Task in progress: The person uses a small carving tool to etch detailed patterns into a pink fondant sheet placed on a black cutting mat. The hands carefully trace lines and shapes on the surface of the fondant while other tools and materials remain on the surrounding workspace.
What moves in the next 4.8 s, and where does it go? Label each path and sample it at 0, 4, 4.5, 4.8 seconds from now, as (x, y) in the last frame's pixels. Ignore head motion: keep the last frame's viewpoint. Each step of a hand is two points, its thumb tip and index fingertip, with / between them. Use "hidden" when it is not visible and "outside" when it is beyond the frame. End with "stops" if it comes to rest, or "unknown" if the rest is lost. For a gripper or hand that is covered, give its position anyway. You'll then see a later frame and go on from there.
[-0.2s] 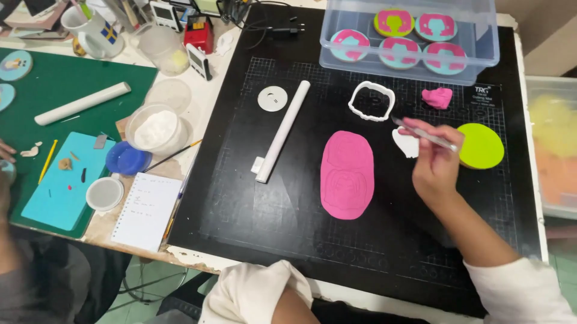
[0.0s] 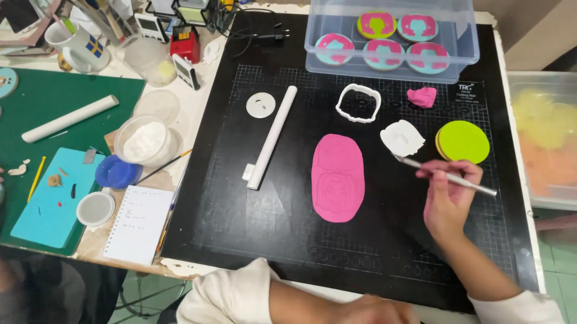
silver craft knife: (446, 176) (361, 161) stops
right hand: (437, 171)/(448, 167) (347, 162)/(352, 157) stops

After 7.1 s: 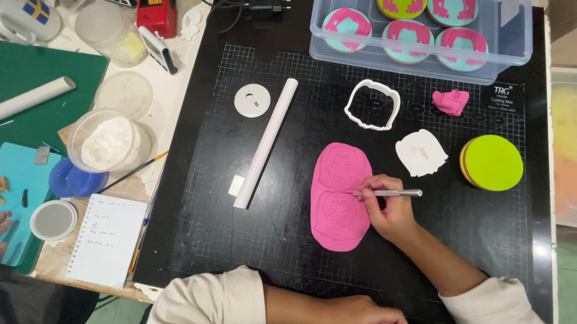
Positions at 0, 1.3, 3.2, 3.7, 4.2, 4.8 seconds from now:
silver craft knife: (383, 193) (386, 197) (415, 183) (410, 179) (417, 180) (404, 173)
right hand: (365, 190)/(372, 185) (365, 193)/(365, 198) (400, 181)/(398, 170) (397, 176)/(396, 167) (402, 178)/(401, 165) (381, 177)/(388, 162)

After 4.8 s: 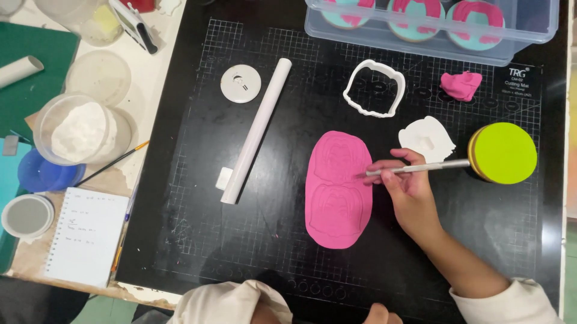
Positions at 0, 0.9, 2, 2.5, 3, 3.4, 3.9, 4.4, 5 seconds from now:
silver craft knife: (412, 168) (398, 170) (398, 176) (401, 185) (400, 191) (401, 195) (402, 198) (408, 189) (407, 189)
left hand: (249, 286)/(248, 305) (260, 285)/(249, 290) (252, 280)/(243, 295) (254, 284)/(241, 297) (249, 297)/(236, 305) (249, 294)/(237, 306) (246, 284)/(235, 305) (278, 287)/(274, 301) outside
right hand: (386, 172)/(394, 156) (373, 180)/(381, 160) (375, 182)/(382, 167) (370, 185)/(367, 186) (370, 190)/(376, 191) (370, 194)/(380, 194) (369, 195)/(373, 202) (376, 190)/(390, 188) (378, 194)/(395, 175)

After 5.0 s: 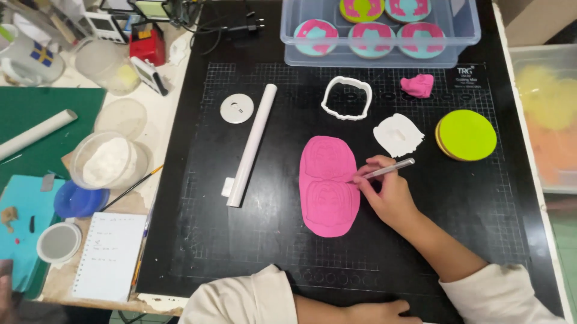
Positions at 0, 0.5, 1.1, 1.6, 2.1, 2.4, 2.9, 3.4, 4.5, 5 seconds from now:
silver craft knife: (380, 172) (379, 174) (378, 179) (377, 180) (377, 180) (377, 182) (377, 184) (378, 186) (380, 190) (378, 194)
left hand: outside/(404, 322) outside outside (405, 323)/outside outside (406, 323)/outside outside outside outside outside
right hand: (357, 180)/(369, 162) (364, 177)/(366, 161) (361, 181)/(364, 164) (361, 183)/(364, 168) (361, 183)/(364, 168) (360, 184)/(363, 170) (359, 187)/(363, 172) (359, 187)/(363, 172) (361, 191)/(364, 178) (360, 194)/(360, 189)

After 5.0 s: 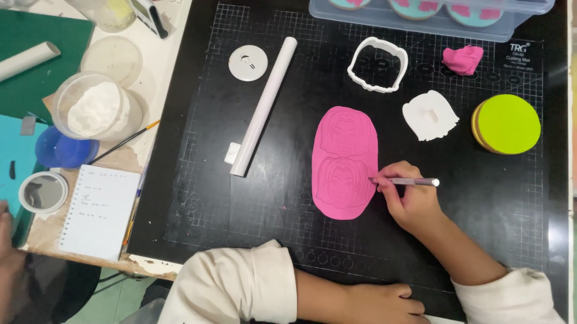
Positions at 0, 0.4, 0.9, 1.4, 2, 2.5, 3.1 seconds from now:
silver craft knife: (403, 181) (401, 185) (406, 186) (406, 190) (405, 195) (404, 198) (404, 201)
left hand: outside/(413, 321) outside/(410, 321) (407, 321)/(400, 318) stops
right hand: (382, 179)/(382, 173) (380, 182)/(380, 177) (382, 183)/(388, 177) (380, 185)/(385, 183) (379, 190)/(382, 189) (378, 194)/(377, 190) (379, 199)/(377, 197)

